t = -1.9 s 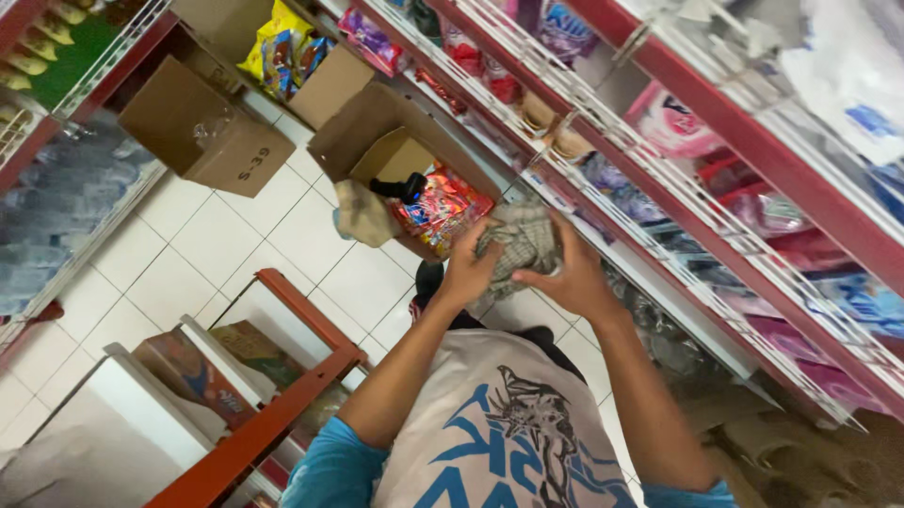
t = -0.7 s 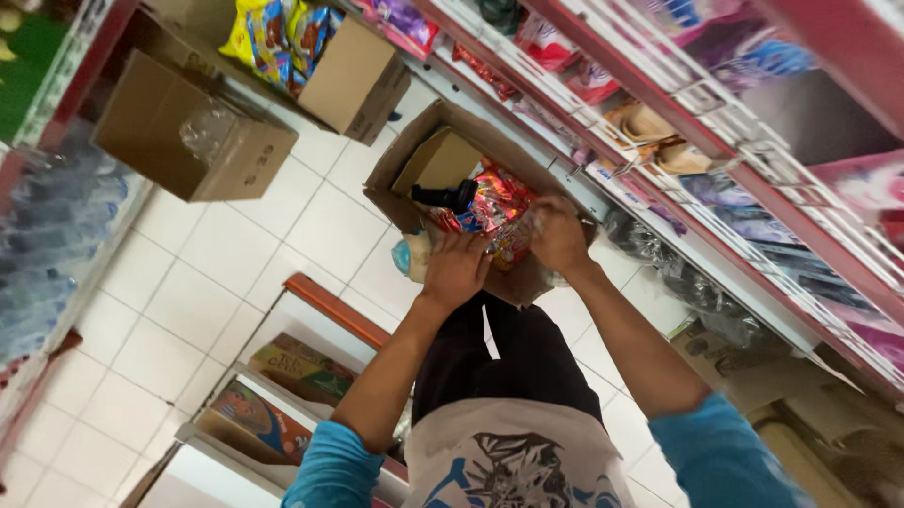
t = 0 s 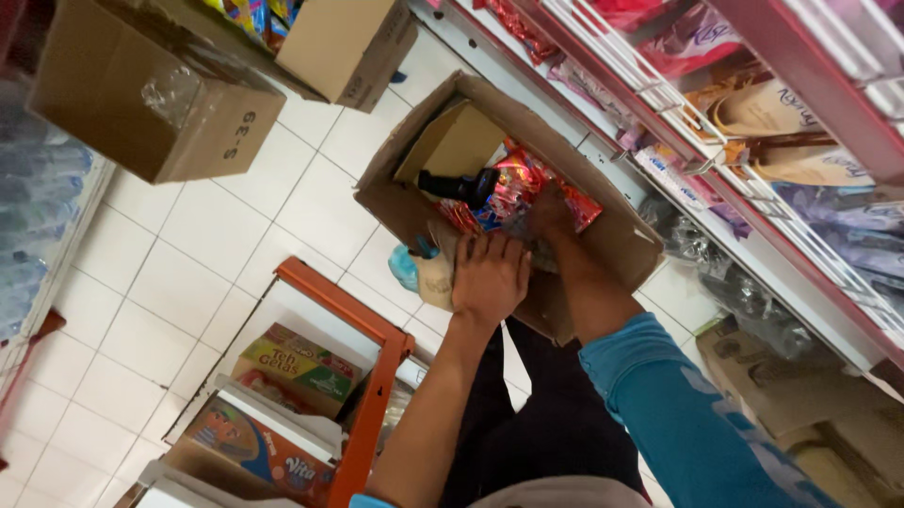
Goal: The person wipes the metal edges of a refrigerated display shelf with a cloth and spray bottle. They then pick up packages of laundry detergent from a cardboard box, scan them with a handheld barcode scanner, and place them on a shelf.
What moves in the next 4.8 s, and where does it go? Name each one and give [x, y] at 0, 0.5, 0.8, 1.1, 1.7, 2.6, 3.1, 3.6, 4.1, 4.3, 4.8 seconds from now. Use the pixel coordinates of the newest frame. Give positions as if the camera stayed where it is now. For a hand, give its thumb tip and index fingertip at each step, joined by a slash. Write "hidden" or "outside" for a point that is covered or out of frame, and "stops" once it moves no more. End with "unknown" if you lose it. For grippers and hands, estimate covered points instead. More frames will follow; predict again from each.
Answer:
green checkered cloth: [534, 248] [534, 246] [552, 262] [574, 291] [637, 360] [576, 254] [652, 251] [620, 254] [601, 273] [602, 291] [591, 280]
red So Klin detergent packet: [551, 190] [550, 188] [549, 191] [554, 227] [510, 246] [575, 312] [533, 310] [499, 275] [551, 243] [528, 245] [509, 259]
left hand: [526, 253]/[515, 246] [521, 257]/[512, 251] [517, 264]/[510, 257] [519, 250]/[505, 227] [483, 282]/[492, 235] [501, 327]/[539, 278] [507, 335]/[527, 279] [450, 302]/[481, 264] [525, 329]/[533, 245] [492, 302]/[527, 251] [468, 282]/[502, 251]
right hand: [531, 205]/[547, 189] [535, 208]/[549, 197] [536, 218]/[546, 211] [570, 262]/[580, 246] [681, 343]/[690, 307] [530, 382]/[594, 303] [590, 374]/[640, 300] [568, 379]/[609, 318] [558, 393]/[546, 352] [566, 396]/[570, 348] [589, 367]/[577, 333]

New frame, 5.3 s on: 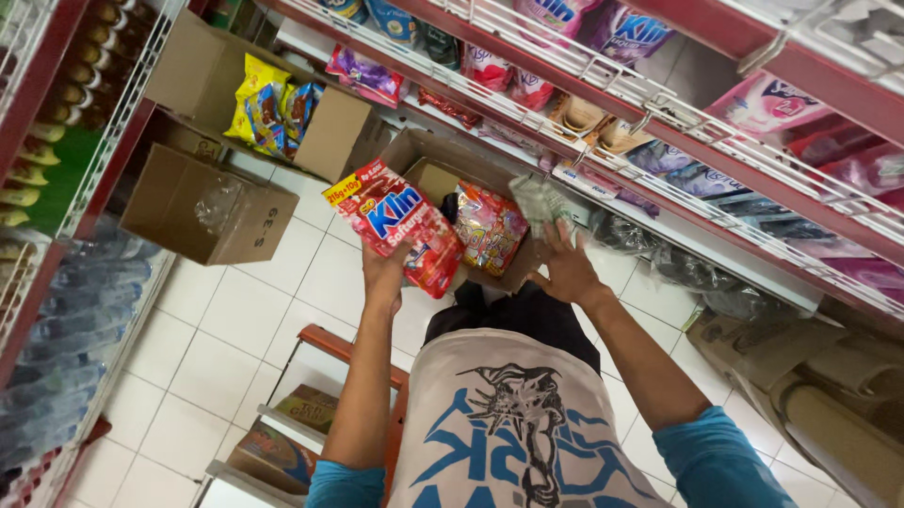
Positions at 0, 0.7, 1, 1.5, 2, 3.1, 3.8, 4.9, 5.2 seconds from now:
red So Klin detergent packet: [397, 226] [390, 204] [397, 193] [398, 196] [382, 213] [635, 254] [833, 433] outside outside
black handheld barcode scanner: [449, 207] [449, 207] [449, 207] [448, 199] [456, 195] [686, 292] outside outside outside
shiny multicolored sachet pack: [489, 227] [469, 232] [465, 227] [472, 230] stops
left hand: [408, 241]/[386, 217] [414, 220]/[383, 198] [412, 213]/[379, 188] [416, 211]/[386, 191] [393, 229]/[367, 217] [622, 226]/[648, 233] [840, 402]/[843, 426] outside [903, 483]/outside
right hand: [529, 269]/[532, 238] [464, 230]/[460, 210] [451, 223]/[446, 202] [447, 208]/[452, 202] [457, 207]/[458, 177] [666, 290]/[671, 266] [868, 502]/[879, 493] outside outside

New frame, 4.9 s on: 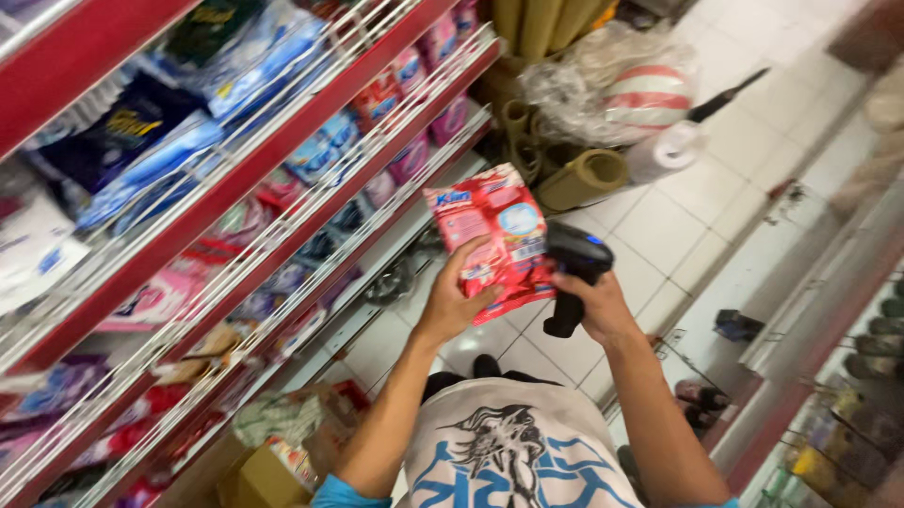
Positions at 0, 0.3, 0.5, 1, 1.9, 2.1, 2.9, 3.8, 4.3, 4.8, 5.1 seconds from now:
red So Klin detergent packet: [493, 243] [457, 229] [441, 220] [441, 230] [447, 261] [429, 276] [268, 104] outside outside outside outside
black handheld barcode scanner: [575, 268] [566, 271] [546, 297] [545, 306] [514, 265] [512, 265] [439, 186] outside outside outside outside
left hand: [503, 290]/[489, 241] [471, 284]/[451, 236] [466, 286]/[447, 243] [468, 298]/[455, 259] [419, 301]/[377, 268] [408, 290]/[412, 270] [294, 228]/[239, 174] outside outside outside outside
right hand: [554, 278]/[555, 256] [541, 285]/[545, 275] [526, 311]/[533, 309] [523, 322]/[534, 320] [478, 292]/[486, 254] [481, 293]/[479, 260] [396, 198]/[409, 173] outside outside outside outside

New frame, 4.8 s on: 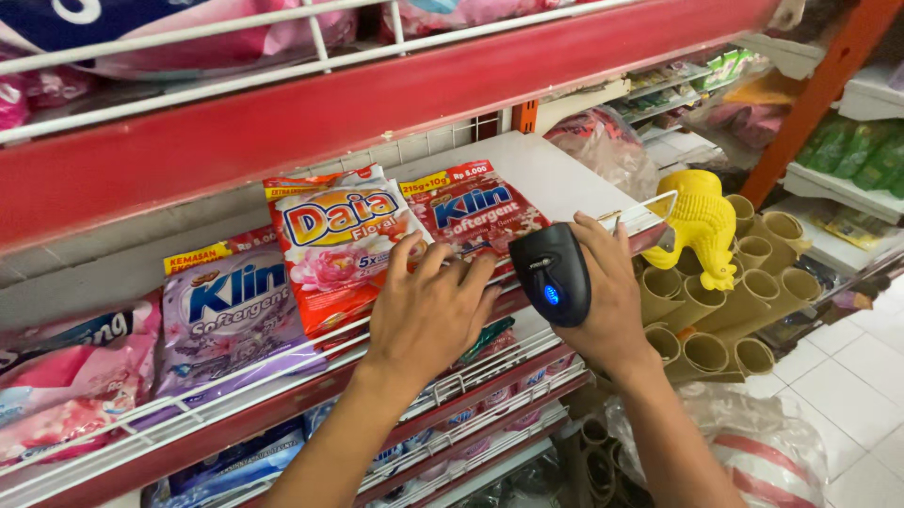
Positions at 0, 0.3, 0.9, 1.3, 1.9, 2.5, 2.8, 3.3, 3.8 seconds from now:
black handheld barcode scanner: [551, 275] [571, 307] outside outside outside outside outside outside outside
left hand: [495, 291]/[486, 258] [499, 336]/[506, 313] outside outside outside outside outside outside outside
right hand: [549, 292]/[555, 236] [530, 316]/[570, 255] outside outside outside outside outside outside outside

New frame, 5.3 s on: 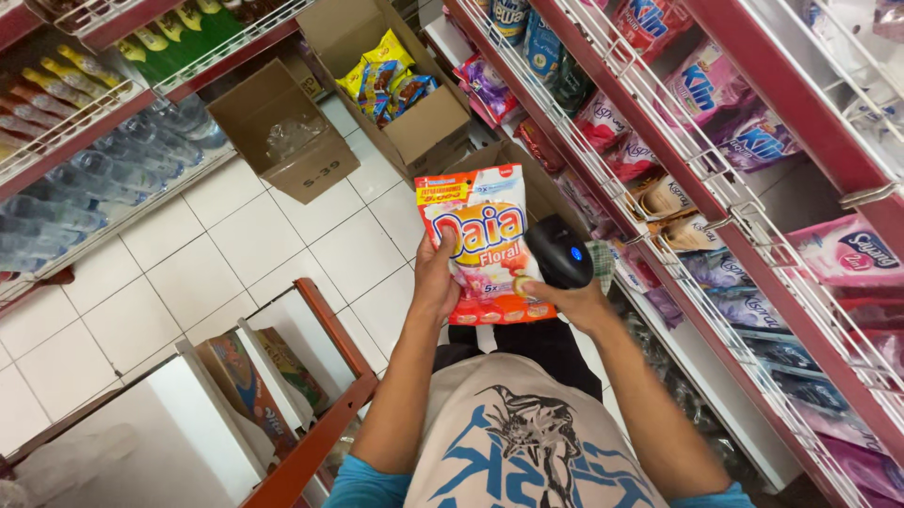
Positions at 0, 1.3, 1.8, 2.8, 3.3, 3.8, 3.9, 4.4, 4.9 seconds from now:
green checkered cloth: [600, 262] [600, 262] [600, 262] [600, 262] [600, 262] [592, 270] [543, 260] [524, 209] [557, 267]
black handheld barcode scanner: [559, 254] [560, 262] [546, 285] [549, 271] [507, 247] [467, 225] stops
orange and white Daia detergent packet: [482, 244] [508, 244] [458, 215] [472, 244] [504, 271] [520, 269] [513, 265] [491, 256] [496, 240]
left hand: [446, 228]/[456, 216] [494, 265]/[482, 233] [463, 251]/[443, 225] [468, 262]/[455, 240] [494, 275]/[492, 262] [512, 279]/[513, 268] [514, 286]/[508, 261] [501, 286]/[497, 241] [483, 267]/[481, 236]
right hand: [526, 288]/[538, 252] [544, 286]/[558, 261] [536, 312]/[533, 300] [540, 286]/[540, 286] [558, 282]/[565, 283] [570, 292]/[590, 281] [542, 303]/[551, 279] [510, 254]/[516, 217] [544, 253]/[542, 232]

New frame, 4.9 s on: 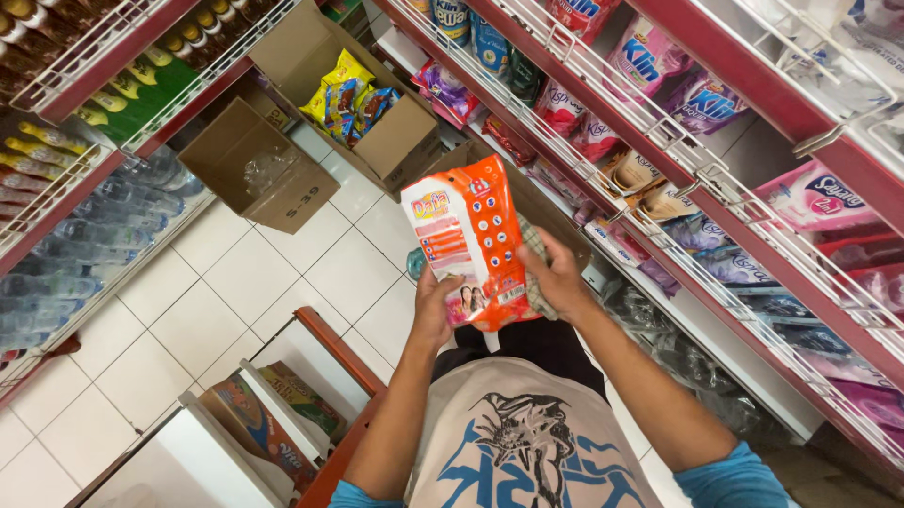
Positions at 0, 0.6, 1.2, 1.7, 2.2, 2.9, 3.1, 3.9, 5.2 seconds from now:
green checkered cloth: [535, 261] [490, 232] [649, 300] outside outside outside outside outside [565, 281]
orange and white Daia detergent packet: [470, 244] [456, 236] [580, 225] outside outside hidden hidden hidden hidden
left hand: [462, 274]/[456, 242] [443, 260]/[458, 241] [544, 228]/[567, 217] outside outside unknown
right hand: [519, 250]/[515, 228] [498, 283]/[480, 250] [659, 282]/[657, 271] outside outside outside unknown

